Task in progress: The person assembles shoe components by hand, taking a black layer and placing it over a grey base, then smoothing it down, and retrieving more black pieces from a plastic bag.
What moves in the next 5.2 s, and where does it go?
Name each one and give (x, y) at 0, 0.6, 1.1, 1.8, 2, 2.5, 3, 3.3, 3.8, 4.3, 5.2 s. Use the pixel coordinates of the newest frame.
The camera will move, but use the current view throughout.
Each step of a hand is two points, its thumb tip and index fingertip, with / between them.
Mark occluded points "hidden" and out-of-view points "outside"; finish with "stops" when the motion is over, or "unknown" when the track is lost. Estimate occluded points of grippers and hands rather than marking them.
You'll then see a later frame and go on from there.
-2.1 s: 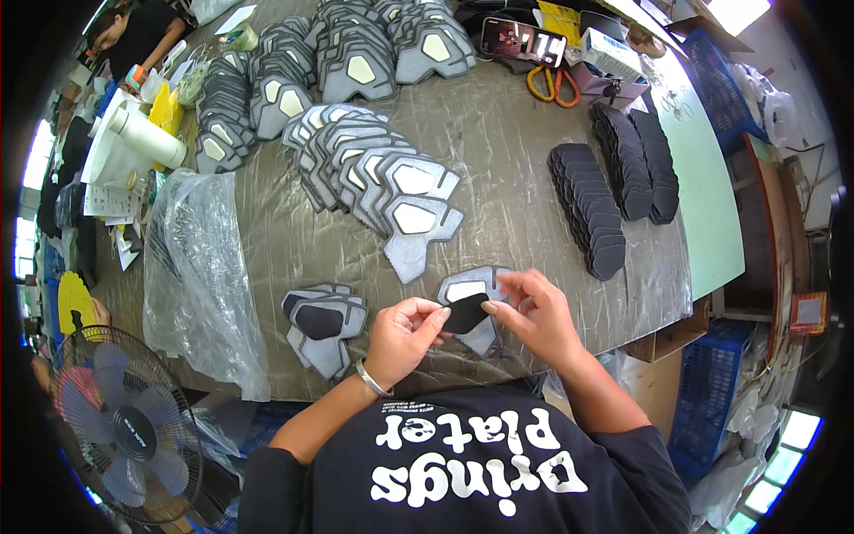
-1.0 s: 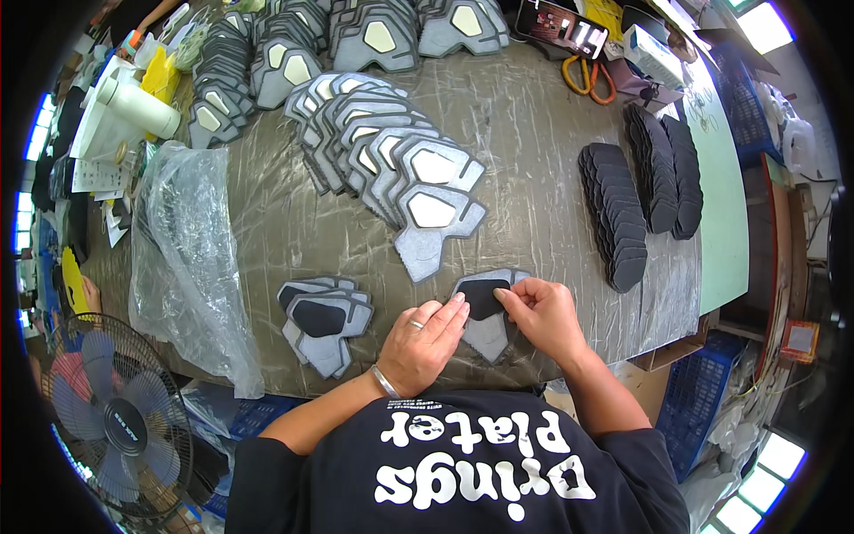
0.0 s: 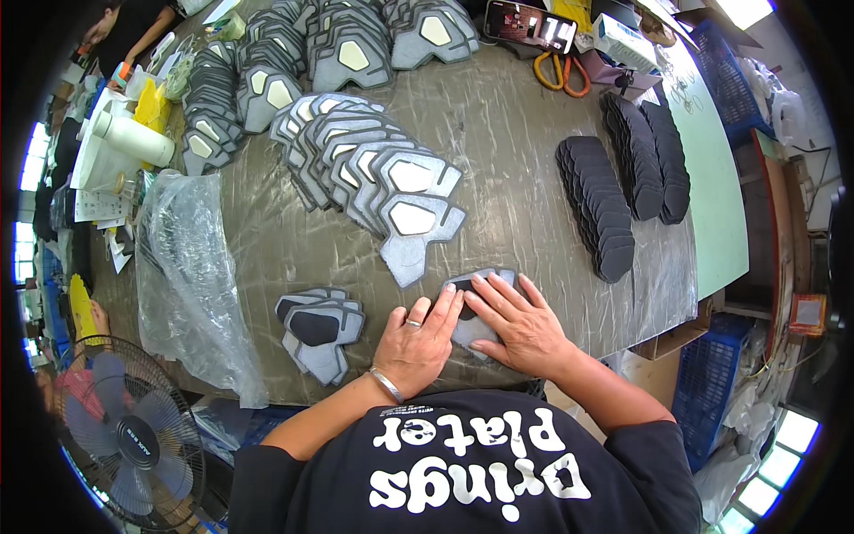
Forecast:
black fabric patch: (466, 294) (469, 296) (368, 327) (332, 325) stops
grey shoe panel: (474, 318) (475, 321) (372, 354) (337, 344) stops
black fabric patch: hidden hidden hidden hidden hidden hidden (613, 261) (612, 260) (617, 282) (516, 314) (477, 300)
grey shoe panel: (416, 232) (416, 232) (416, 232) (437, 253) (478, 274) (483, 317) (482, 346) (482, 346) (482, 346) (476, 313) (478, 320)
grey shoe panel: (415, 178) (415, 178) (415, 178) (412, 188) (433, 224) (453, 254) stops
fanned stack of grey shoe panels: (350, 154) (350, 154) (350, 154) (338, 149) (349, 163) (362, 170) stops
left hand: (443, 334)/(457, 293) (443, 337)/(461, 303) (374, 337)/(345, 294) (405, 182)/(371, 124) (419, 187)/(391, 138) (450, 272)/(438, 223) (580, 272)/(605, 243) (589, 263)/(605, 235) (585, 292)/(606, 238) (462, 339)/(463, 310) (461, 341)/(463, 315)
right hand: (477, 339)/(472, 295) (486, 334)/(486, 279) (405, 322)/(407, 290) (473, 223)/(472, 211) (508, 250)/(506, 237) (521, 281)/(521, 265) (619, 266)/(629, 244) (616, 260)/(624, 240) (630, 297)/(636, 294) (538, 303)/(542, 308) (492, 286)/(509, 292)

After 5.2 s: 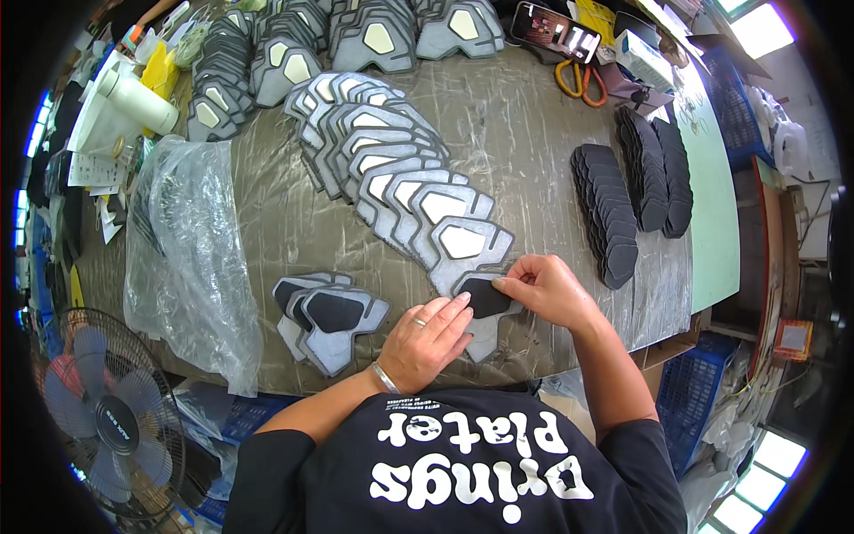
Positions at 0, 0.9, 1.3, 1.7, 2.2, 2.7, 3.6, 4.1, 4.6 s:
black fabric patch: (483, 296) (485, 297) (482, 292) (481, 293) (473, 306) (315, 320) (324, 324) stops
grey shoe panel: (483, 316) (485, 316) (482, 316) (480, 316) (473, 323) (336, 335) stops
black fabric patch: hidden hidden hidden hidden hidden (612, 262) (576, 330) (568, 305) (485, 290)
grey shoe panel: (462, 252) (462, 252) (462, 252) (462, 252) (462, 252) (462, 252) (465, 251) (481, 286) (481, 311)
left hand: (463, 337)/(468, 311) (461, 334)/(474, 302) (458, 337)/(468, 297) (452, 340)/(463, 301) (453, 331)/(456, 291) (319, 308)/(305, 273) (451, 269)/(441, 213) (471, 303)/(466, 255) (455, 332)/(454, 309)
right hand: (498, 284)/(513, 291) (499, 291)/(517, 282) (473, 359)/(480, 304) (473, 359)/(474, 307) (498, 301)/(510, 269) (609, 250)/(626, 232) (607, 331)/(610, 329) (588, 303)/(586, 303) (500, 291)/(513, 289)

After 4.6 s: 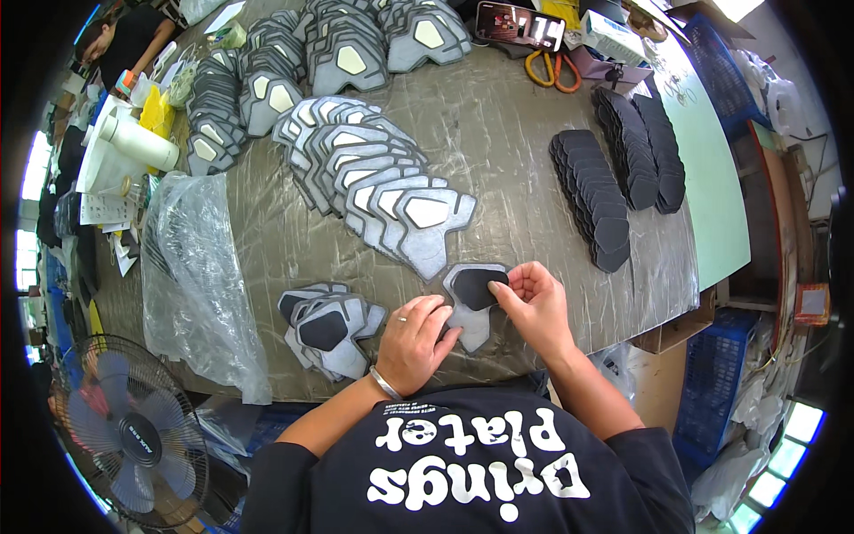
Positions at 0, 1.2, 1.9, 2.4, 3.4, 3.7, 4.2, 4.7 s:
black fabric patch: (478, 287) (470, 288) (474, 287) (473, 286) (467, 277) (488, 279) (433, 297) (314, 308)
grey shoe panel: (474, 307) (473, 309) (480, 306) (476, 307) (466, 302) (488, 296) (414, 327) (317, 324)
pile of grey panels with black patches: (303, 310) (303, 310) (303, 310) (303, 310) (303, 310) (303, 310) (303, 310) (298, 288)
left hand: (453, 331)/(448, 308) (455, 335)/(464, 302) (468, 332)/(474, 287) (455, 326)/(469, 285) (450, 334)/(455, 293) (476, 326)/(475, 285) (431, 354)/(373, 309) (346, 324)/(273, 286)
right hand: (492, 286)/(506, 284) (487, 289)/(502, 291) (505, 300)/(515, 273) (485, 316)/(485, 292) (479, 347)/(479, 296) (507, 303)/(511, 267) (442, 302)/(440, 280) (343, 323)/(335, 266)

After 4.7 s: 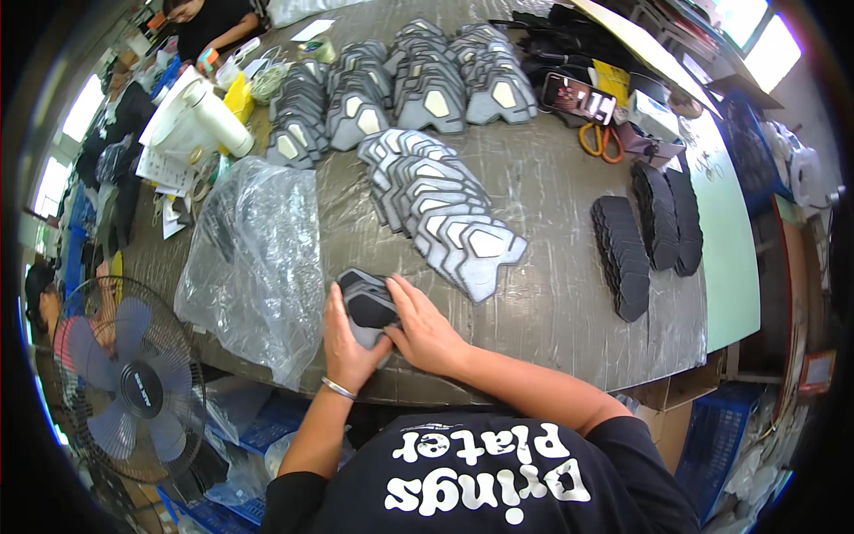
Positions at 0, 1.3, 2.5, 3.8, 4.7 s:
black fabric patch: hidden (632, 295) (550, 319) (500, 293) (507, 293)
grey shoe panel: (487, 255) (521, 268) (503, 306) (503, 314) (503, 318)
left hand: (388, 335)/(330, 284) (526, 295)/(530, 247) (500, 379)/(504, 333) (489, 345)/(495, 310) (488, 353)/(491, 305)
right hand: (388, 332)/(393, 279) (631, 292)/(646, 275) (563, 322)/(569, 320) (519, 304)/(546, 265) (500, 364)/(500, 313)

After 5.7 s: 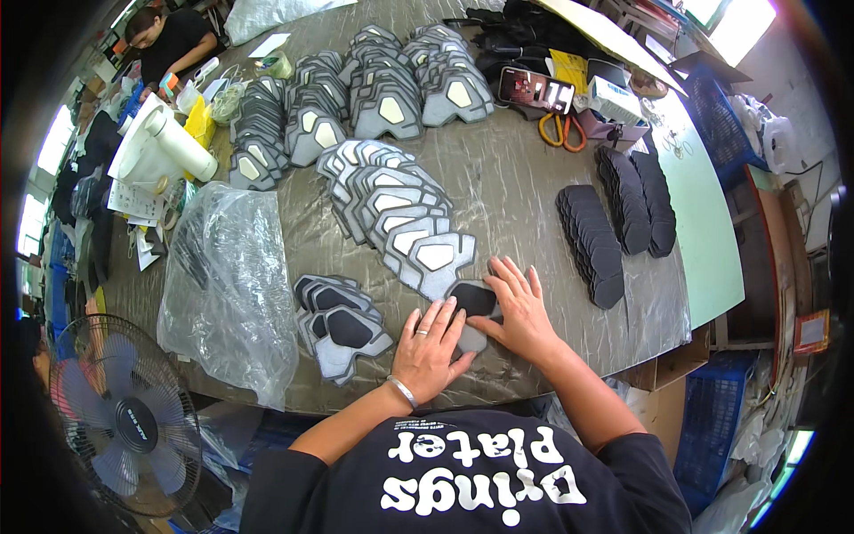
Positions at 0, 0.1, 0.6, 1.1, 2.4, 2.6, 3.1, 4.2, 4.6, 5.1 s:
black fabric patch: (472, 299) (472, 309) (337, 328) (350, 333) stops
grey shoe panel: (472, 319) (470, 327) (350, 336) (347, 347) stops
black fabric patch: hidden hidden hidden (601, 276) (479, 330) (487, 322) (466, 309) (464, 303) (470, 305) (462, 309)
grey shoe panel: (439, 264) (439, 264) (442, 275) (466, 317) (472, 316) (469, 319) (469, 329) (468, 329) (470, 328) (459, 326)
left hand: (468, 354)/(461, 312) (463, 352)/(449, 308) (349, 340)/(319, 307) (471, 332)/(474, 295) (456, 333)/(454, 328) (454, 338)/(448, 314) (452, 350)/(453, 323) (460, 342)/(467, 307) (459, 356)/(456, 310) (456, 353)/(441, 302)
right hand: (475, 319)/(491, 276) (474, 323)/(486, 287) (456, 272)/(459, 236) (572, 275)/(586, 259) (493, 333)/(503, 319) (500, 318)/(508, 329) (486, 312)/(488, 327) (466, 348)/(468, 303) (471, 376)/(466, 321) (472, 319)/(480, 290)

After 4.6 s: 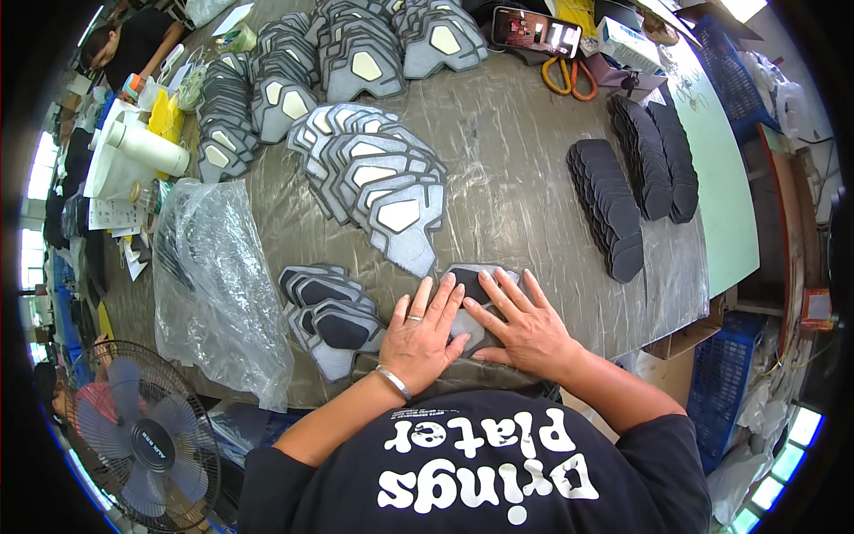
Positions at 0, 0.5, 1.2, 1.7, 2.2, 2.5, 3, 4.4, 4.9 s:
black fabric patch: (471, 284) (461, 294) (344, 318) (352, 315) (300, 310) stops
grey shoe panel: (472, 308) (459, 310) (361, 322) (362, 325) (311, 325) stops
black fabric patch: hidden hidden hidden hidden (617, 229) (610, 218) (571, 249) (474, 297) (473, 295)
grey shoe panel: (404, 228) (404, 228) (451, 286) (467, 314) (467, 304) (467, 304) (478, 308) (484, 316) (485, 315)
fanned stack of grey shoe panels: (367, 163) (367, 163) (373, 181) (391, 193) stops
left hand: (463, 335)/(457, 286) (459, 333)/(438, 280) (370, 333)/(319, 306) (383, 328)/(353, 289) (371, 324)/(345, 286) (441, 326)/(435, 284) (489, 307)/(492, 259) (466, 348)/(463, 313) (466, 344)/(465, 307)
right hand: (477, 356)/(469, 297) (474, 296)/(482, 264) (377, 255)/(362, 203) (449, 306)/(446, 260) (618, 218)/(630, 210) (629, 214)/(632, 214) (588, 267)/(591, 266) (488, 292)/(502, 285) (492, 305)/(506, 267)

